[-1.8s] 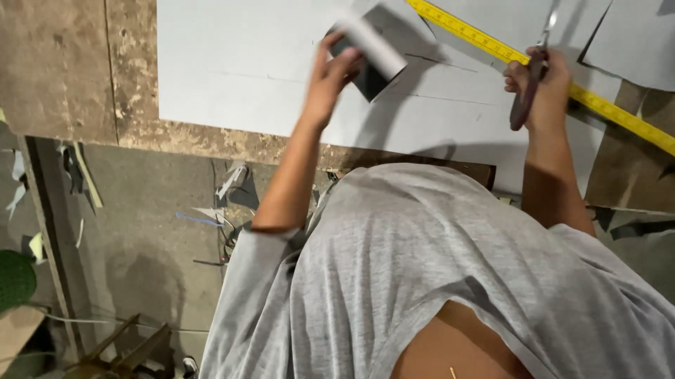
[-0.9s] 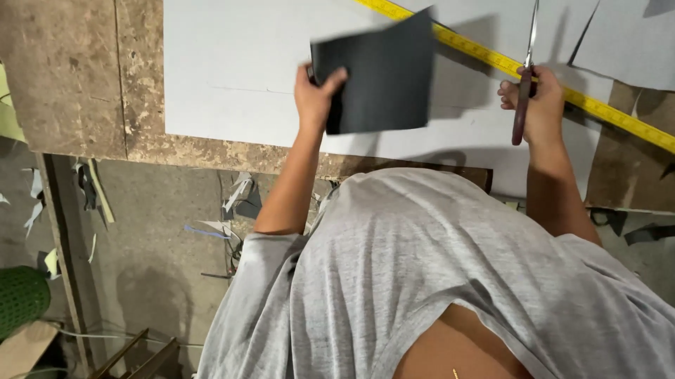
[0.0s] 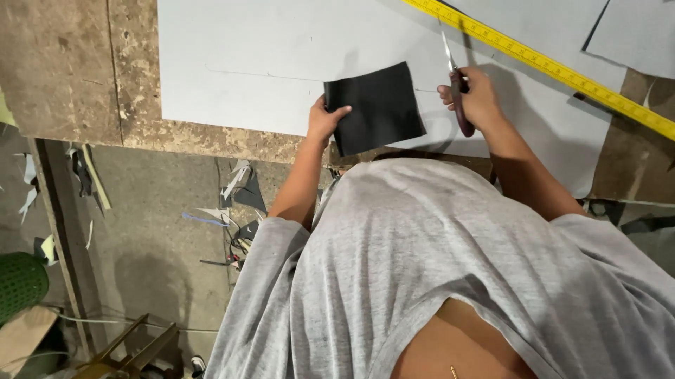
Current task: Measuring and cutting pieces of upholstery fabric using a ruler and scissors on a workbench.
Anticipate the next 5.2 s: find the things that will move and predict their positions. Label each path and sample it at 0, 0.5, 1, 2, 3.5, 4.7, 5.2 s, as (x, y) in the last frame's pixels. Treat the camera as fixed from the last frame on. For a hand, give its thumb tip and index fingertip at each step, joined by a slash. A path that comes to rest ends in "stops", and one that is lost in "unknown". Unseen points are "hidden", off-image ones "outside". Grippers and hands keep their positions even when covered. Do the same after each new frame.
maroon-handled scissors: (455, 76) (454, 36) (470, 21) (471, 36) (434, 108) hidden (473, 197)
wide black fabric piece: (374, 108) (383, 90) (382, 79) (399, 82) (374, 99) hidden hidden
left hand: (349, 106)/(339, 95) (351, 88)/(346, 78) (344, 86)/(338, 80) (390, 76)/(361, 49) (361, 86)/(345, 40) (441, 149)/(453, 130) (445, 166)/(458, 147)
right hand: (438, 88)/(448, 77) (426, 56)/(443, 30) (437, 35)/(458, 5) (435, 47)/(450, 28) (407, 138)/(423, 108) unknown

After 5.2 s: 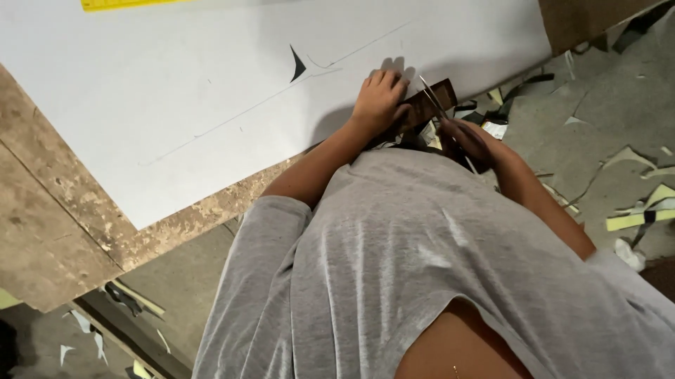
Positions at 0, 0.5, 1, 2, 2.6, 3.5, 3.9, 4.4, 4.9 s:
maroon-handled scissors: (447, 121) (438, 104) (432, 91) (435, 51) (439, 12) (409, 25) (382, 45) (329, 71) (267, 102)
long black fabric strip with pale backing: hidden hidden hidden hidden (270, 139) (291, 128) (290, 132) (290, 131) (283, 137)
small black triangular fabric scrap: (297, 66) (297, 66) (297, 66) (293, 64) hidden hidden hidden (256, 57) (256, 57)
left hand: (407, 106)/(407, 81) (409, 90)/(408, 91) (410, 87)/(408, 87) (332, 64)/(327, 46) (401, 48)/(391, 48) (399, 65)/(398, 59) (401, 75)/(402, 67) (438, 94)/(410, 76) (438, 105)/(421, 78)
right hand: (440, 127)/(435, 136) (422, 97)/(424, 124) (414, 94)/(419, 108) (427, 47)/(430, 67) (427, 19)/(440, 33) (406, 43)/(422, 31) (378, 70)/(393, 51) (326, 95)/(340, 71) (264, 124)/(279, 101)

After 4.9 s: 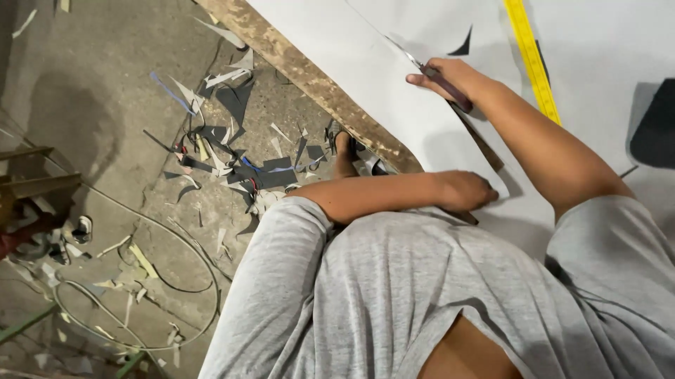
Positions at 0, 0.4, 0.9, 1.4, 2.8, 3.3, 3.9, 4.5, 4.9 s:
maroon-handled scissors: (427, 73) (382, 29) outside outside (671, 269) (662, 219) (654, 175) (434, 142) (420, 134)
long black fabric strip with pale backing: (385, 97) (376, 89) (387, 72) (393, 60) (587, 149) (587, 171) (465, 93) (490, 77) (484, 77)
left hand: (474, 227)/(489, 203) (500, 206)/(482, 212) (507, 198)/(518, 200) (503, 153)/(519, 147) (476, 90)/(500, 35) (454, 83)/(491, 48) (356, 57)/(342, 37) (399, 111)/(404, 80) (399, 103)/(404, 101)
right hand: (407, 78)/(428, 83) (362, 35)/(388, 42) outside outside outside unknown

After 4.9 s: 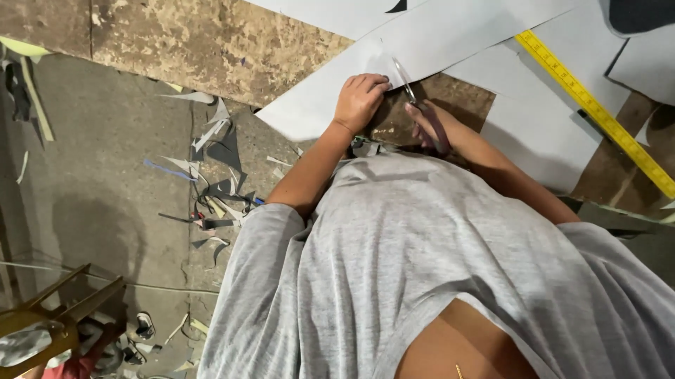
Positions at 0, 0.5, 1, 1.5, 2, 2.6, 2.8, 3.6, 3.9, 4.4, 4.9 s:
maroon-handled scissors: (418, 108) (417, 105) (417, 100) (404, 78) (403, 56) (339, 19) (334, 104) (350, 28) (384, 50) (378, 66) (381, 67)
short pale fabric strip with black reverse: (322, 97) (322, 95) (323, 93) (324, 93) (321, 97) (318, 83) (339, 107) (345, 87) (365, 97) (355, 107) (355, 109)
left hand: (385, 89)/(389, 86) (382, 93)/(389, 88) (383, 93)/(389, 88) (386, 94)/(388, 90) (382, 102)/(386, 98) (304, 65)/(294, 59) (334, 55)/(317, 41) (287, 62)/(319, 43) (285, 97)/(290, 101) (280, 116)/(309, 121) (337, 117)/(325, 115)
right hand: (407, 103)/(411, 114) (403, 101)/(410, 107) (404, 96)/(411, 112) (386, 74)/(396, 85) (378, 43)/(391, 51) (341, 35)/(320, 11) (344, 130)/(319, 104) (351, 63)/(339, 24) (384, 69)/(384, 46) (375, 87)/(377, 64) (378, 82)/(382, 63)

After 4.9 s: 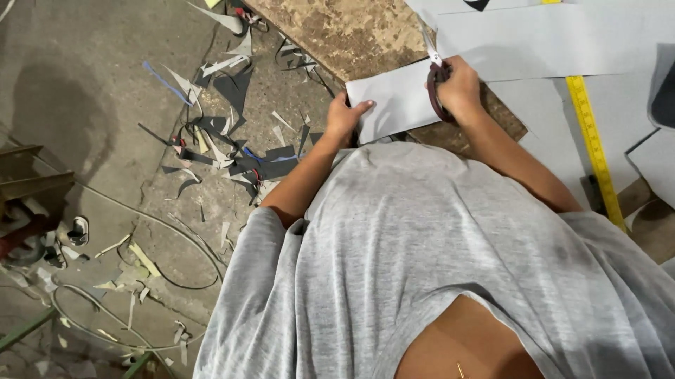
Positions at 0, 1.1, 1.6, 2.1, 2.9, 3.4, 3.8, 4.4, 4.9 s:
maroon-handled scissors: (437, 69) (466, 33) (464, 22) (434, 5) (397, 79) (426, 81) (434, 92) (442, 88) (452, 33)
short pale fabric strip with black reverse: (392, 100) (398, 77) (402, 69) (398, 56) (359, 44) (370, 48) (369, 63) (370, 81) outside
left hand: (372, 101)/(360, 94) (366, 74)/(352, 60) (354, 59)/(352, 66) (366, 61)/(365, 43) (338, 49)/(296, 32) (356, 58)/(322, 23) (361, 68)/(336, 17) (378, 85)/(362, 29) (314, 3)/outside
right hand: (427, 83)/(438, 66) (441, 45)/(463, 13) (435, 58)/(456, 17) (404, 42)/outside (374, 114)/(377, 63) (408, 112)/(409, 70) (421, 116)/(425, 98) (425, 126)/(430, 82) (443, 49)/(462, 26)

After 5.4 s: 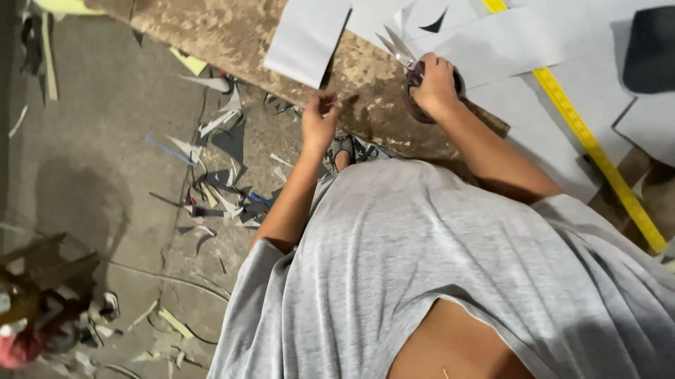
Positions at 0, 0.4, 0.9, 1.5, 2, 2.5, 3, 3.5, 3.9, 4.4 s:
maroon-handled scissors: (413, 69) (423, 59) (469, 90) (499, 91) (501, 87) (547, 63) (557, 39) (555, 44) (535, 66) (543, 67)
long black fabric strip with pale backing: (501, 46) (518, 42) (436, 104) (462, 104) (460, 99) (482, 82) (472, 77) (469, 82) (468, 92) (483, 102)
left hand: (338, 104)/(334, 94) (362, 105)/(361, 96) (403, 93)/(391, 95) (437, 101)/(420, 93) (434, 97)/(418, 90) (432, 80)/(424, 63) (414, 80)/(401, 63) (404, 84)/(396, 70) (445, 82)/(432, 69) (463, 87)/(446, 73)
right hand: (412, 88)/(422, 64) (427, 75)/(429, 56) (457, 108)/(469, 88) (494, 110)/(506, 90) (495, 100)/(513, 85) (522, 66)/(548, 47) (522, 42)/(559, 23) (518, 44)/(558, 28) (500, 70)/(531, 54) (507, 71)/(537, 54)

